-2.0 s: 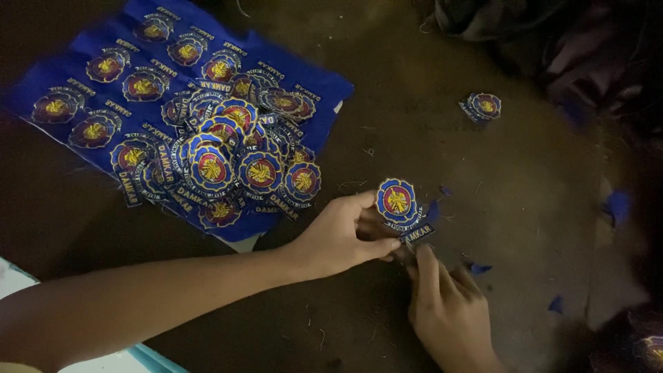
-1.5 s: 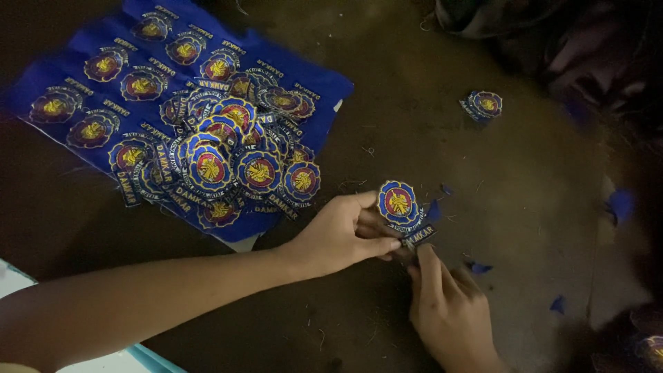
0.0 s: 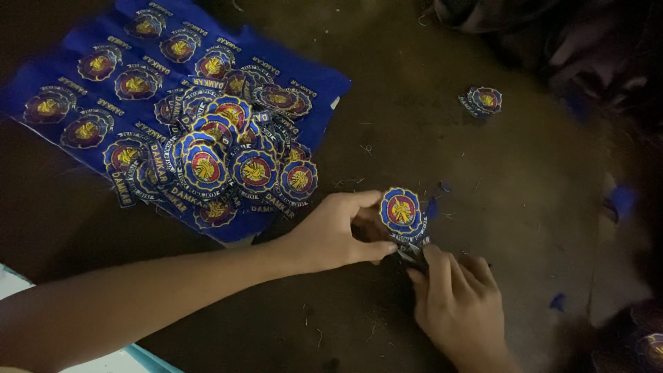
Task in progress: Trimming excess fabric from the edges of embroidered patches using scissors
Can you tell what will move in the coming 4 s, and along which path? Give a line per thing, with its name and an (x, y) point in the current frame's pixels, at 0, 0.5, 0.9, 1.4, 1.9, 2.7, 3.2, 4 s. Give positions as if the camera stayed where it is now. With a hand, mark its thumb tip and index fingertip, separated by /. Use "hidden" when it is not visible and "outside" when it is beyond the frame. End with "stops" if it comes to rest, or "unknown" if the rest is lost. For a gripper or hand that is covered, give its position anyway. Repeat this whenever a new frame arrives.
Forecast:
embroidered DAMKAR patch: (402, 218) (392, 229) (393, 230) (394, 227) (396, 232) (402, 235) (396, 225) (380, 218)
small thread-snip scissors: (414, 258) (413, 261) (408, 262) (410, 261) (441, 246) (452, 269) (453, 264) (415, 247)
left hand: (388, 254)/(400, 231) (383, 260)/(397, 186) (382, 261)/(402, 190) (383, 260)/(403, 198) (383, 257)/(403, 205) (391, 268)/(402, 243) (392, 261)/(400, 240) (385, 237)/(380, 243)
right hand: (417, 265)/(431, 251) (416, 264)/(428, 267) (413, 266)/(423, 265) (413, 266)/(424, 264) (442, 253)/(447, 254) (415, 268)/(431, 266) (413, 266)/(426, 255) (418, 257)/(433, 239)

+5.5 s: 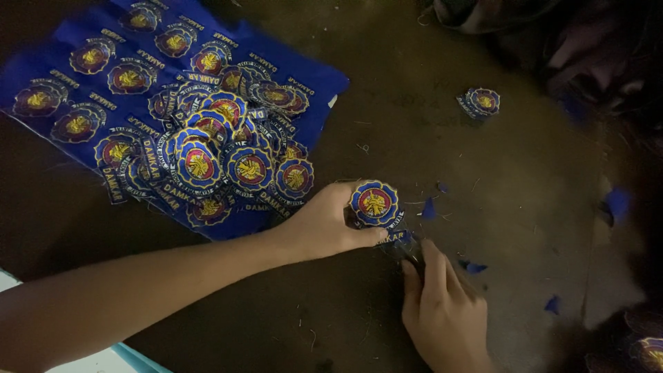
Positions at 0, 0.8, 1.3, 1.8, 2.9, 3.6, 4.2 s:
small thread-snip scissors: (412, 256) (403, 257) (397, 256) (399, 255) (400, 255) (401, 255) (407, 254)
left hand: (381, 239)/(387, 223) (382, 241)/(379, 231) (382, 245)/(384, 217) (383, 243)/(393, 215) (385, 243)/(394, 208) (375, 245)/(398, 200) (380, 244)/(394, 208)
right hand: (411, 266)/(428, 244) (409, 270)/(421, 246) (402, 268)/(415, 245) (406, 267)/(414, 242) (406, 267)/(415, 248) (402, 267)/(420, 245) (407, 263)/(425, 245)

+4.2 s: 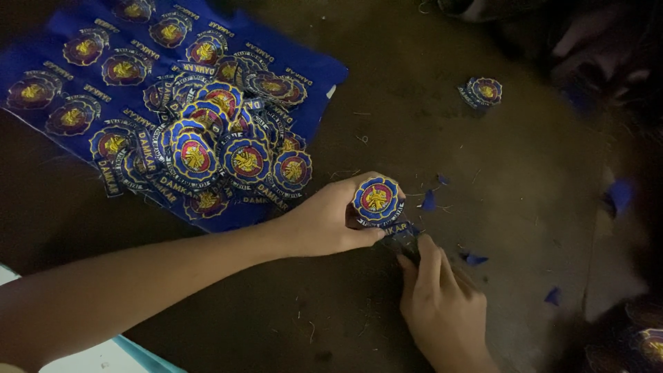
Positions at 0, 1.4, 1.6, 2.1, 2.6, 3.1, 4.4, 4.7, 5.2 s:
small thread-snip scissors: (408, 249) (398, 250) (400, 250) (402, 251) (409, 248) (407, 249) (403, 251) (403, 249) (424, 246)
left hand: (381, 238)/(395, 201) (382, 238)/(390, 222) (384, 236)/(393, 213) (385, 239)/(392, 214) (384, 234)/(392, 205) stops
right hand: (408, 257)/(427, 239) (406, 263)/(415, 237) (403, 266)/(417, 241) (405, 265)/(413, 243) (410, 263)/(428, 240) (409, 263)/(424, 243) (408, 266)/(415, 249) (411, 263)/(413, 252) (425, 258)/(432, 250)

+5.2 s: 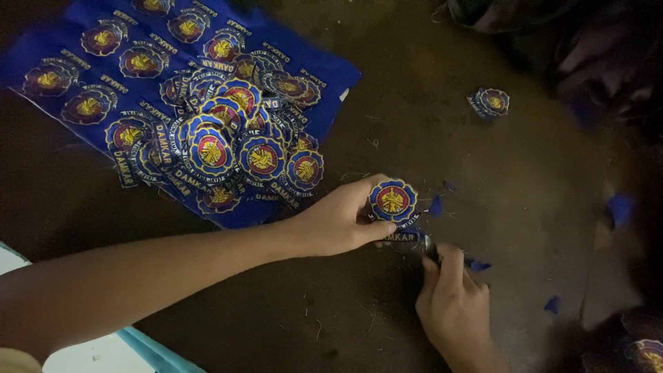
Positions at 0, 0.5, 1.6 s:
embroidered DAMKAR patch: (394, 208) (398, 240) (389, 268)
small thread-snip scissors: (430, 250) (462, 249) (448, 250)
left hand: (389, 232)/(403, 206) (389, 253)/(396, 241) (379, 276)/(390, 269)
right hand: (431, 262)/(438, 254) (458, 251)/(454, 235) (434, 258)/(425, 251)

